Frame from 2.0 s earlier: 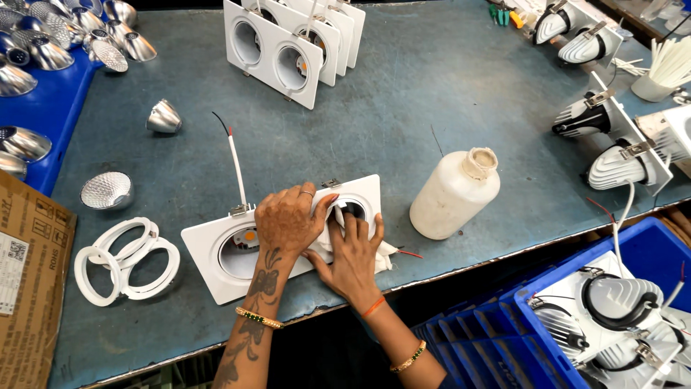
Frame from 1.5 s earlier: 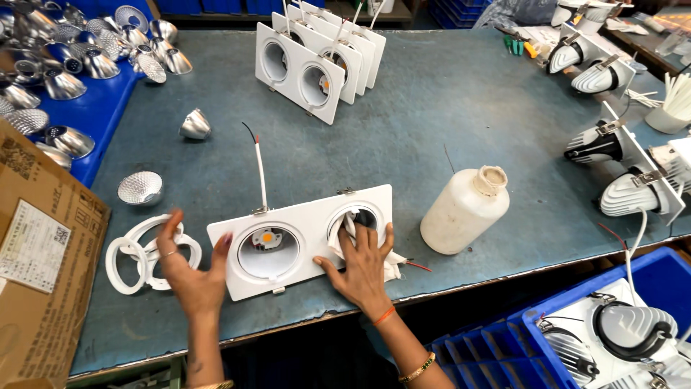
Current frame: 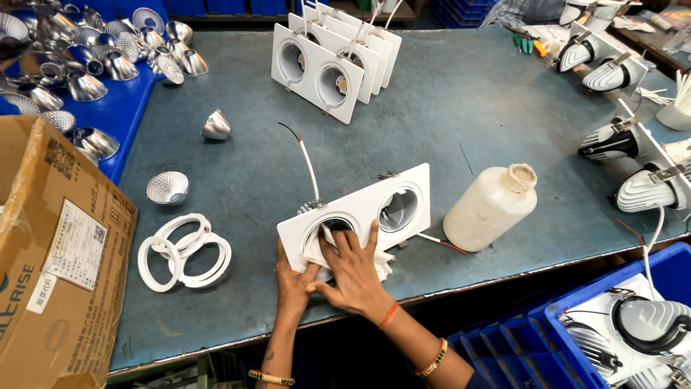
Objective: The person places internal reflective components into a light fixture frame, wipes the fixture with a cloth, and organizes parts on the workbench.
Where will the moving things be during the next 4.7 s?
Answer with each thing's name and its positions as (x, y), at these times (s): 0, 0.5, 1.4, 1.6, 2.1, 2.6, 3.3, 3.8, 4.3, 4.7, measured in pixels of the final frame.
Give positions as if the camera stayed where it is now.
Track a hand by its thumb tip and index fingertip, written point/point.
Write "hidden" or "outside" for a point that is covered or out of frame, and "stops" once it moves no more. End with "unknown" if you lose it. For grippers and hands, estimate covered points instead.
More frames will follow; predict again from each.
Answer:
white twin-socket light fixture: (356, 220) (347, 217) (350, 217) (351, 216) (349, 216) (350, 216) (349, 224) (340, 226) (333, 228) (333, 226)
white wiping cloth: (337, 254) (328, 248) (329, 251) (332, 252) (331, 252) (331, 250) (374, 247) (591, 240) (509, 246) (506, 250)
left hand: (319, 258)/(301, 234) (311, 258)/(302, 240) (312, 256)/(301, 239) (315, 254)/(304, 240) (312, 255)/(302, 241) (315, 256)/(302, 239) (314, 258)/(298, 236) (296, 257)/(291, 245) (289, 258)/(280, 242) (291, 256)/(281, 242)
right hand: (303, 289)/(323, 231) (309, 293)/(322, 229) (305, 295)/(321, 230) (299, 293)/(320, 231) (302, 295)/(322, 229) (304, 289)/(320, 231) (360, 263)/(365, 241) (584, 232)/(588, 227) (521, 220)/(516, 214) (523, 222)/(553, 204)

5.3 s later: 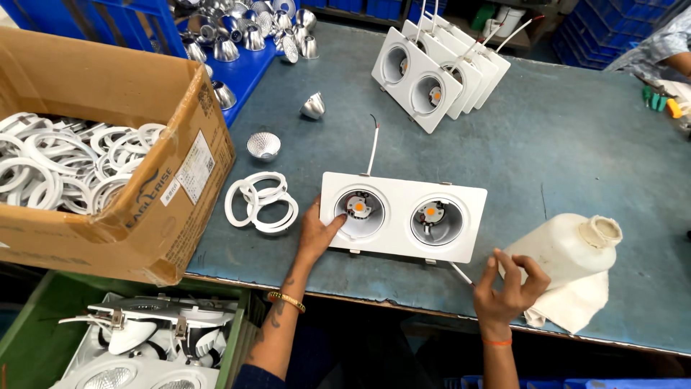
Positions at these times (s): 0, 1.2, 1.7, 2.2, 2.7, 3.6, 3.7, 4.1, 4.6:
white twin-socket light fixture: (399, 216) (400, 211) (397, 219) (394, 218) (389, 217) (389, 217) (388, 217) (385, 215) (388, 210)
faceted silver reflector cup: (263, 146) (374, 213) (438, 230) (438, 225) (432, 224) stops
left hand: (344, 214)/(335, 196) (378, 236)/(396, 216) (428, 232)/(436, 178) (421, 233)/(424, 176) (420, 224)/(418, 184) (424, 214)/(416, 184) (425, 213)/(413, 185) (424, 210)/(410, 186) (428, 207)/(417, 186)
right hand: (494, 257)/(499, 252) (482, 262)/(488, 252) (451, 232)/(456, 218) (439, 249)/(452, 208) (442, 233)/(448, 210) (442, 230)/(462, 213) (441, 229)/(459, 216) (437, 228)/(463, 227) (433, 229)/(464, 221)

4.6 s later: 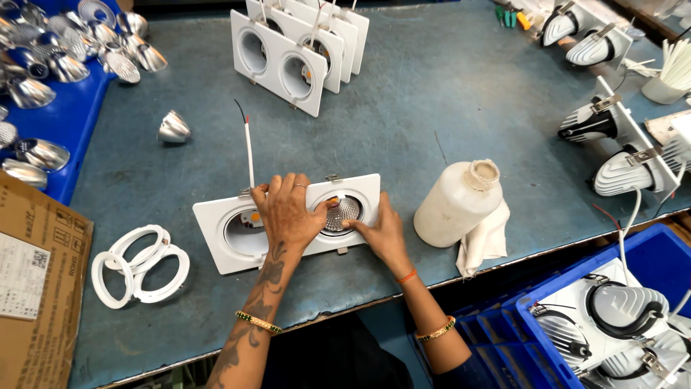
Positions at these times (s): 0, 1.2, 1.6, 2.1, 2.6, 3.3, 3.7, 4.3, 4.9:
white twin-socket light fixture: (289, 223) (302, 225) (312, 215) (299, 237) (311, 250) (311, 250) (311, 250) (303, 238) (302, 242)
faceted silver reflector cup: (173, 128) (186, 118) (182, 136) (187, 188) (219, 283) (288, 293) (275, 283) (264, 267) (266, 267)
left hand: (328, 204)/(308, 188) (199, 129)/(164, 95) (198, 144)/(172, 118) (166, 196)/(175, 181) (245, 292)/(211, 273) (274, 314)/(263, 291) (266, 285)/(257, 289) (269, 278)/(240, 277) (256, 263)/(232, 269)
right hand: (343, 222)/(369, 201) (360, 223)/(389, 198) (358, 210)/(376, 200) (361, 225)/(383, 199) (347, 252)/(347, 235) (302, 285)/(300, 264) (289, 274)/(285, 253) (286, 277)/(269, 246) (276, 276)/(278, 245)

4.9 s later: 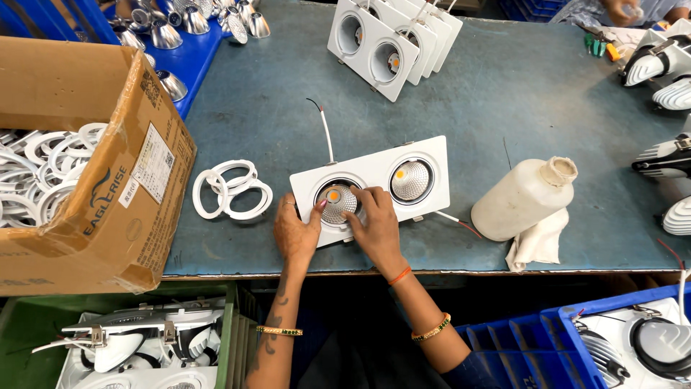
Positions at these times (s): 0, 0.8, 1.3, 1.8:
right hand: (343, 214)/(353, 187) (340, 214)/(359, 195) (350, 209)/(367, 175) (354, 207)/(356, 190)

